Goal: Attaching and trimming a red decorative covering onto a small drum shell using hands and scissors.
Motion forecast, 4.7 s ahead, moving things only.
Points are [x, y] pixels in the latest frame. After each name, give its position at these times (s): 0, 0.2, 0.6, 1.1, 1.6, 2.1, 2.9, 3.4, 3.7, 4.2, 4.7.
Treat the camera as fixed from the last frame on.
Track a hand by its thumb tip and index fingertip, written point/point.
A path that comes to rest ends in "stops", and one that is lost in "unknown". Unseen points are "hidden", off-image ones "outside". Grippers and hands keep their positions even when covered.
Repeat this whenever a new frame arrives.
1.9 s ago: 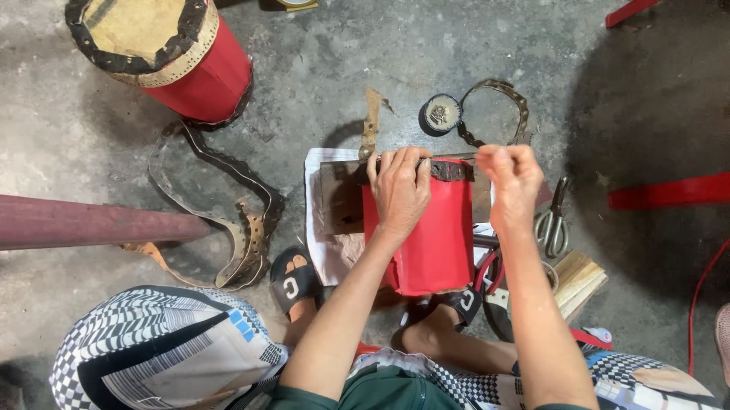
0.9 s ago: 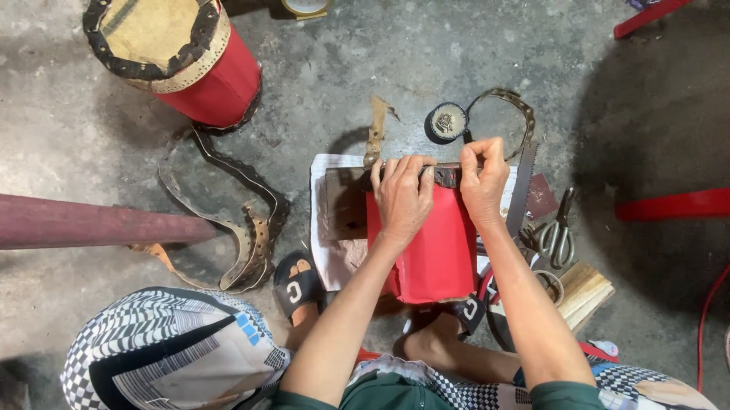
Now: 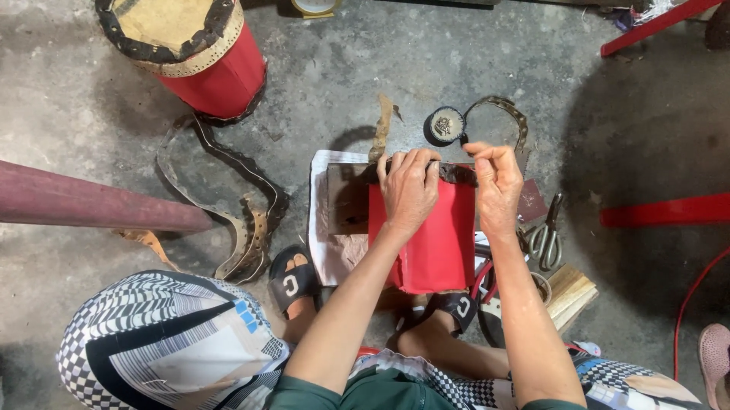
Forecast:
right hand: [478, 153]/[476, 157] [465, 159]/[466, 158] [455, 165]/[460, 165] [445, 165]/[448, 167] [446, 165]/[448, 164] [447, 163]/[450, 166] [454, 173]/[447, 164] [452, 172]/[450, 166] [473, 172]/[475, 162] [446, 172]/[447, 166] [448, 170]/[444, 165]

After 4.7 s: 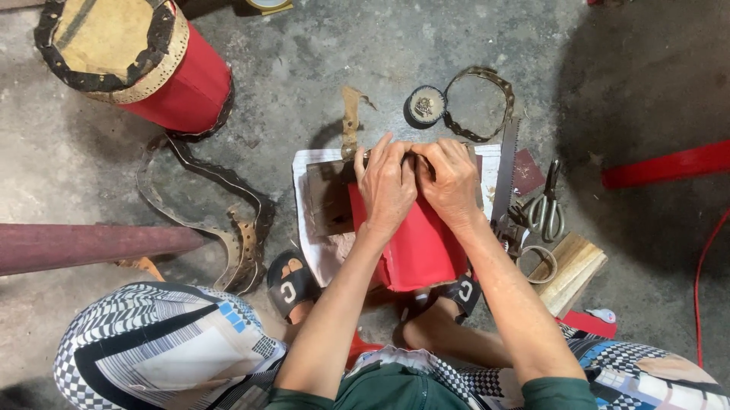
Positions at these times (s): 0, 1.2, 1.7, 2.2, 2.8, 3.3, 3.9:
red-handled pliers: [501, 246] [501, 246] [501, 246] [501, 246] [501, 246] [503, 261] [523, 261]
right hand: [421, 156]/[415, 152] [423, 153]/[424, 153] [423, 154]/[423, 158] [426, 160]/[423, 162] [654, 216]/[651, 208] [507, 251]/[513, 258] [523, 259]/[524, 260]

